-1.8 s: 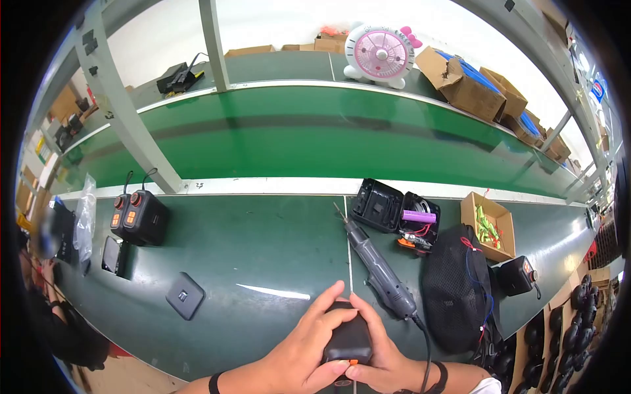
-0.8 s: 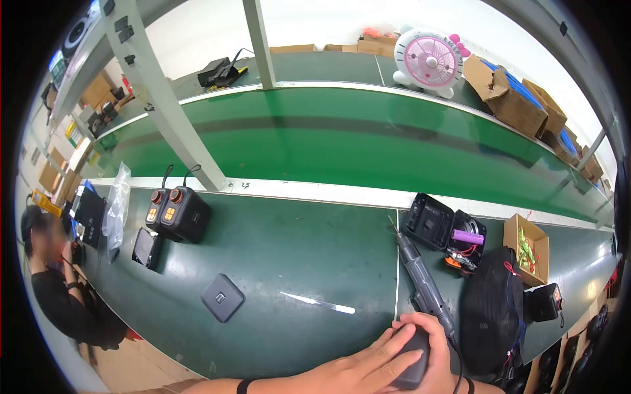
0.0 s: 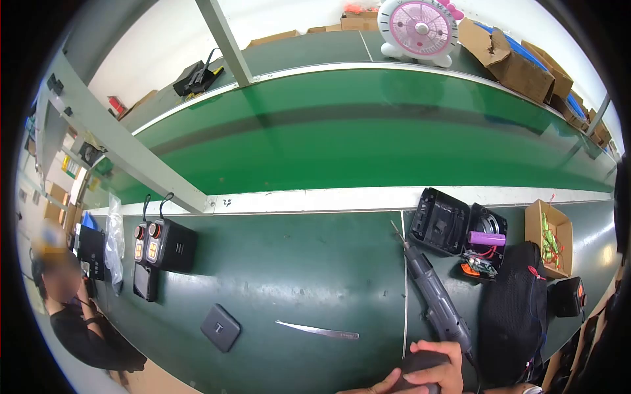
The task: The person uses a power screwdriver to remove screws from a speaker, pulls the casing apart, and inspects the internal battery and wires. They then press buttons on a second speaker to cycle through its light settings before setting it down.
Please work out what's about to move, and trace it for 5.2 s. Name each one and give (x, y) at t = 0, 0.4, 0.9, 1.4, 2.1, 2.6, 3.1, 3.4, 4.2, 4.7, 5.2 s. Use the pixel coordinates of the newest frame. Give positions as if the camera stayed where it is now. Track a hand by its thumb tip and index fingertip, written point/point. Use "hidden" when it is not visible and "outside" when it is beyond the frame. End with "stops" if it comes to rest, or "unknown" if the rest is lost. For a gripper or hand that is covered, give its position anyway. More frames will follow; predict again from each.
black portable speaker with orange buttons: (419, 373) (416, 381) (413, 381) (411, 375) outside outside outside outside outside outside outside
left hand: outside outside/(415, 375) (398, 391)/(415, 372) (395, 381)/(408, 366) (340, 355)/(340, 335) outside/(386, 371) outside outside outside outside outside/(408, 363)
right hand: outside/(414, 373) outside/(420, 346) outside/(415, 347) outside/(416, 338) outside/(448, 366) outside/(405, 387) outside/(408, 376) outside/(403, 377) outside/(409, 382) outside/(399, 387) outside/(365, 388)

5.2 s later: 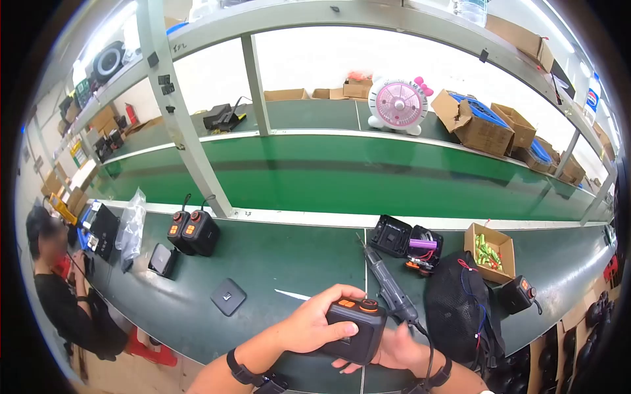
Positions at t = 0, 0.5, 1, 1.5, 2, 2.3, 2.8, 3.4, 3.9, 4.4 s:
black portable speaker with orange buttons: (355, 330) (362, 330) (360, 343) (352, 323) (348, 319) (348, 313) (345, 311) (349, 311) (355, 322) (371, 312)
left hand: (357, 332)/(364, 295) (361, 355)/(357, 314) (360, 370)/(353, 324) (348, 320)/(342, 298) (338, 305)/(338, 298) (346, 309)/(337, 296) (359, 321)/(339, 300) (360, 322)/(342, 301) (348, 321)/(343, 301) (354, 331)/(354, 325)
right hand: (394, 327)/(337, 329) (361, 360)/(356, 320) (360, 362)/(355, 324) (350, 358)/(348, 332) (348, 349)/(352, 322) (351, 339)/(360, 324) (356, 333)/(361, 328) (358, 335)/(365, 328) (353, 352)/(361, 298) (361, 343)/(379, 298)

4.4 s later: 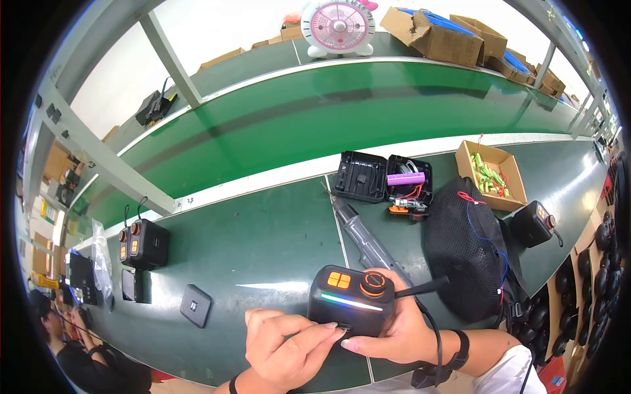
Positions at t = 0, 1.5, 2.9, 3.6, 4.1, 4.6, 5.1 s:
black portable speaker with orange buttons: (351, 301) (361, 311) (342, 303) (341, 300) (340, 301) (344, 316) (347, 314)
left hand: (335, 330)/(329, 329) (338, 332)/(319, 332) (323, 326)/(309, 324) (326, 323)/(311, 320) (327, 321)/(312, 321) (352, 349)/(307, 281) (344, 337)/(318, 283)
right hand: (348, 347)/(360, 276) (338, 350)/(372, 286) (338, 352)/(350, 284) (338, 348)/(351, 281) (338, 348)/(351, 282) (346, 368)/(355, 294) (344, 352)/(355, 288)

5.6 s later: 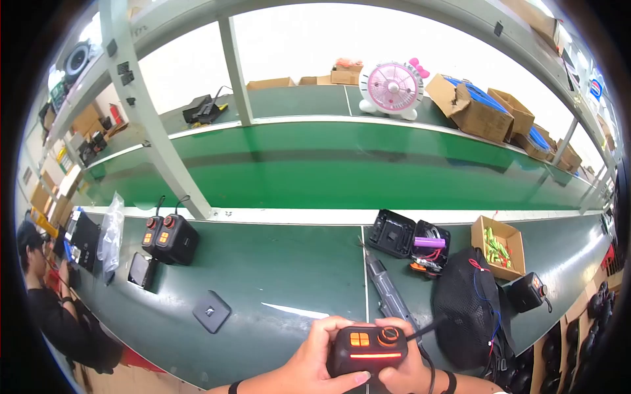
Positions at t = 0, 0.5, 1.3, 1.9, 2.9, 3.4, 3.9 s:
black portable speaker with orange buttons: (368, 353) (305, 317) (263, 297) (269, 300) (277, 302) (270, 300) (285, 308)
left hand: (366, 374)/(349, 322) (298, 314)/(277, 283) (275, 296)/(238, 271) (289, 308)/(242, 280) (300, 317)/(251, 288) (297, 315)/(248, 282) (306, 326)/(273, 292)
right hand: (377, 375)/(379, 321) (387, 354)/(377, 317) (353, 364)/(352, 352) stops

